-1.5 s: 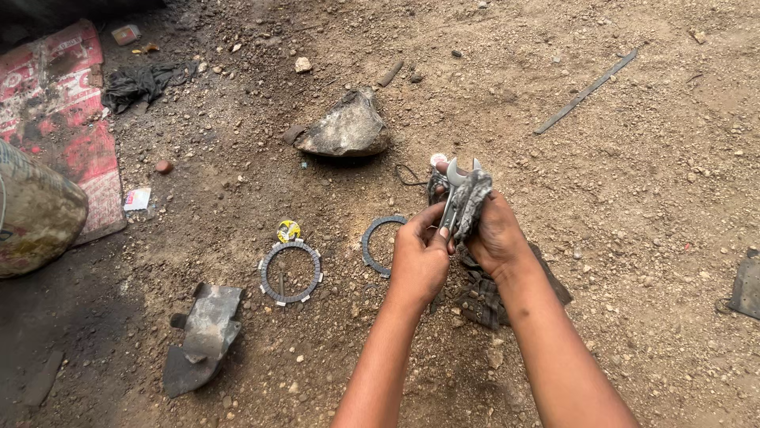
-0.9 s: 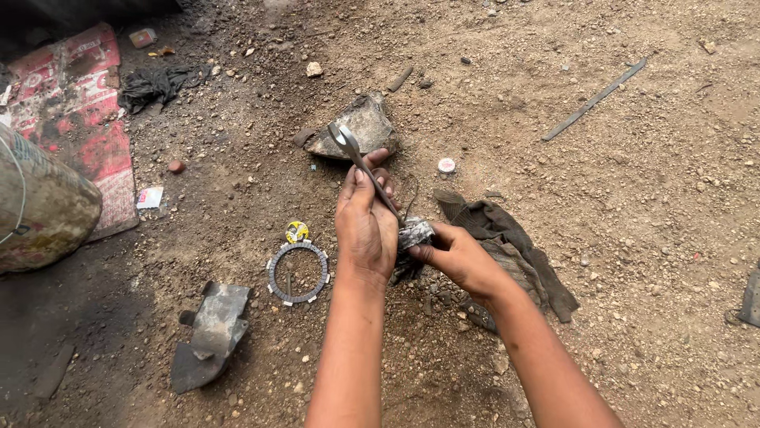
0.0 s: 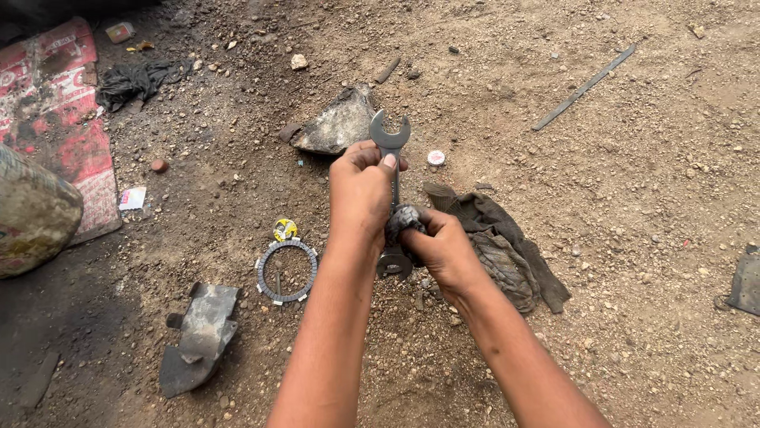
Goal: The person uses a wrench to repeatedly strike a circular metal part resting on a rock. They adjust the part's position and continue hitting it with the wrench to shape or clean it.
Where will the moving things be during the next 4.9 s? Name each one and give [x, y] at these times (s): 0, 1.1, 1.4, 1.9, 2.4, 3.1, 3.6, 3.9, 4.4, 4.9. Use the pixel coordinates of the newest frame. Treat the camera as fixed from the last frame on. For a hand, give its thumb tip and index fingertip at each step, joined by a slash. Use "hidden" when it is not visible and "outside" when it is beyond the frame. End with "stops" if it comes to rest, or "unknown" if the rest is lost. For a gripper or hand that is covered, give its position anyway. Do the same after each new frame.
silver open-ended wrench: [393, 194] [437, 201] [444, 181] [449, 204] [382, 173] [350, 195] [339, 208] [340, 199] [342, 202] [376, 221]
black-and-white patterned rag: [405, 224] [431, 183] [445, 176] [465, 157] [477, 178] [409, 230] [394, 254] [384, 256] [422, 257] [456, 237]
left hand: [391, 157]/[395, 150] [395, 211]/[389, 224] [439, 229]/[437, 218] [424, 247]/[429, 237] [422, 216]/[418, 211] [318, 174]/[340, 176] [320, 174]/[339, 183] [319, 165]/[340, 172] [313, 176]/[338, 181] [340, 220]/[358, 212]
right hand: [401, 235]/[391, 224] [434, 173]/[430, 158] [450, 172]/[451, 150] [486, 121]/[473, 129] [497, 144]/[451, 166] [409, 220]/[401, 219] [393, 257]/[374, 246] [384, 262]/[380, 231] [403, 238]/[396, 235] [469, 193]/[462, 212]

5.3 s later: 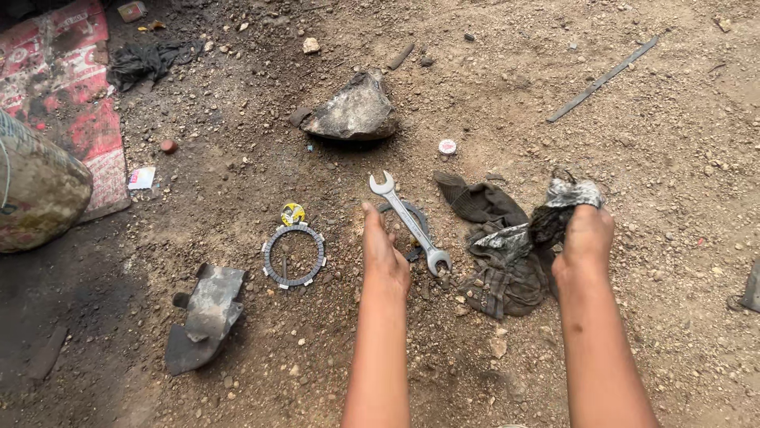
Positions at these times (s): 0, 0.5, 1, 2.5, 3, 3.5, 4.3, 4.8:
silver open-ended wrench: [408, 221] [408, 221] [408, 221] [408, 221] [413, 221] [445, 203] [514, 161] [497, 218]
black-and-white patterned rag: [552, 214] [416, 249] [393, 225] [499, 183] [564, 220] stops
large gray angular rock: [355, 111] [355, 111] [355, 111] [355, 111] [364, 98] [367, 93] [378, 254] [380, 287]
left hand: [365, 208]/[372, 214] [350, 199]/[392, 167] [398, 228]/[428, 216] [357, 204]/[324, 168] [349, 160]/[325, 93] [345, 143]/[328, 113] [344, 297]/[318, 266] [308, 279]/[291, 264]
right hand: [583, 193]/[572, 192] [415, 255]/[407, 246] [398, 205]/[409, 184] [577, 154]/[595, 125] [424, 263]/[444, 243] [455, 228]/[464, 224] [497, 183]/[525, 173] [468, 259]/[467, 249]

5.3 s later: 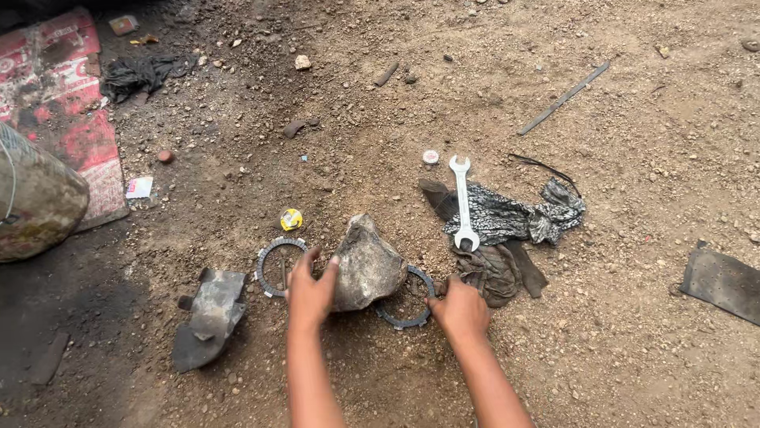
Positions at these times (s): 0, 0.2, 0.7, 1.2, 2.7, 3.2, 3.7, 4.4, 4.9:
silver open-ended wrench: [463, 203] [463, 203] [463, 203] [453, 203] [521, 178] [584, 117] [448, 208] [401, 185] [462, 195]
black-and-white patterned rag: [522, 216] [522, 216] [522, 216] [522, 216] [535, 210] [563, 187] [536, 194] stops
large gray angular rock: [366, 267] [372, 258] [360, 272] [367, 215] stops
dark clutch plate ring: [405, 297] [410, 294] [430, 238] [342, 283] [372, 230] [379, 218] [367, 227] [362, 223] [363, 223]
left hand: [338, 261]/[314, 248] [381, 286]/[333, 242] [333, 239]/[319, 225] [313, 277]/[304, 266] [353, 232]/[312, 211] [405, 246]/[368, 186] [376, 271]/[348, 197] [372, 267]/[348, 189] [370, 269]/[352, 187]
right hand: [430, 300]/[450, 292] [430, 297]/[455, 280] [461, 256]/[453, 252] [432, 245]/[446, 233] [525, 212]/[539, 189] [602, 149]/[623, 127] [478, 222]/[474, 220] [415, 215]/[402, 203] [452, 203]/[438, 191]

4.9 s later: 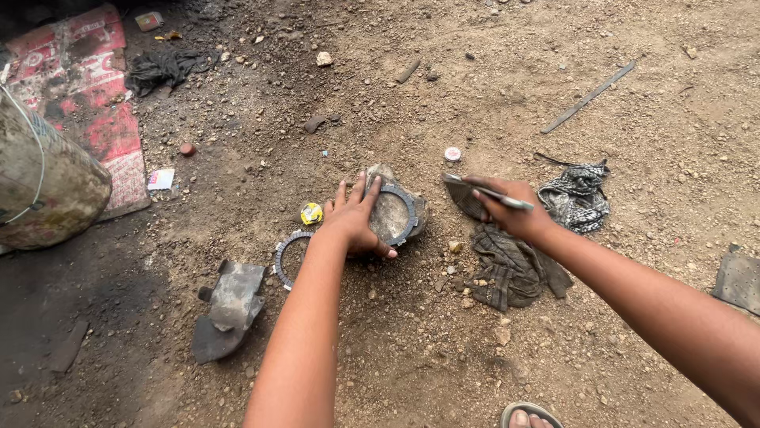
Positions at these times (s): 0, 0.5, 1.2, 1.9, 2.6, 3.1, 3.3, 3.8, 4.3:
silver open-ended wrench: [489, 193] [465, 247] [498, 146] [455, 192] [446, 214] [448, 155] [448, 208] [462, 189] [472, 141]
left hand: [393, 263]/[379, 177] [391, 262]/[377, 176] [403, 241]/[376, 169] [400, 244]/[381, 173] [397, 243]/[381, 171] [394, 242]/[380, 169] [396, 242]/[380, 169] [396, 244]/[381, 172] [410, 227]/[376, 167]
right hand: [482, 200]/[467, 187] [471, 252]/[479, 245] [506, 160]/[520, 167] [449, 184]/[456, 194] [449, 200]/[458, 210] [441, 165]/[454, 182] [446, 201]/[467, 212] [462, 201]/[465, 199] [458, 146]/[460, 173]

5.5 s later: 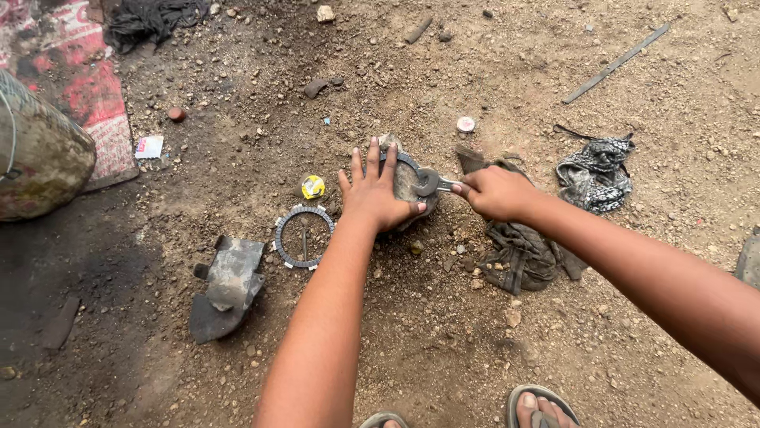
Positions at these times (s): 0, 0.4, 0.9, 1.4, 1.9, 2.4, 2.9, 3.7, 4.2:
silver open-ended wrench: [462, 189] [458, 175] [487, 123] [459, 180] [481, 134] [491, 119] [460, 176] [461, 129] [472, 154]
right hand: [459, 178]/[473, 187] [457, 169]/[464, 176] [473, 126]/[474, 149] [457, 165]/[466, 174] [464, 142]/[473, 164] [473, 135]/[466, 151] [455, 172]/[472, 175] [457, 133]/[458, 149] [474, 156]/[464, 163]

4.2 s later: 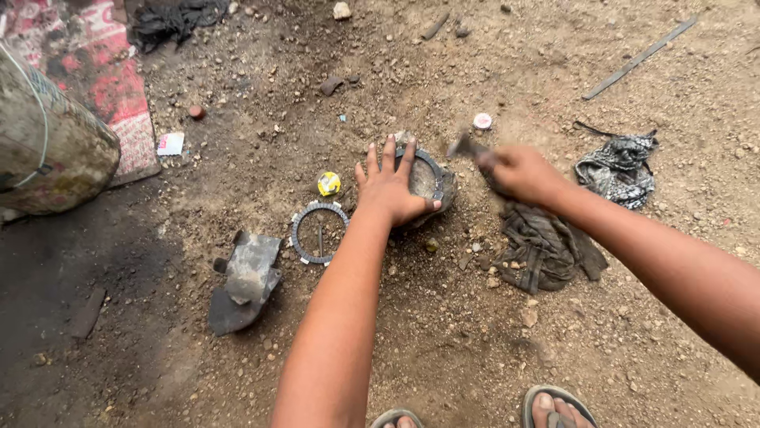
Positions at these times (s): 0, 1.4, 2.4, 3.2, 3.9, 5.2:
silver open-ended wrench: [489, 158] [479, 190] [507, 134] [488, 144] [469, 163] [480, 174]
dark clutch plate ring: [411, 178] [410, 187] stops
right hand: [490, 160]/[481, 167] [465, 191]/[488, 201] [498, 124]/[496, 154] [473, 129]/[479, 159] [457, 153]/[485, 178] [463, 173]/[493, 188]

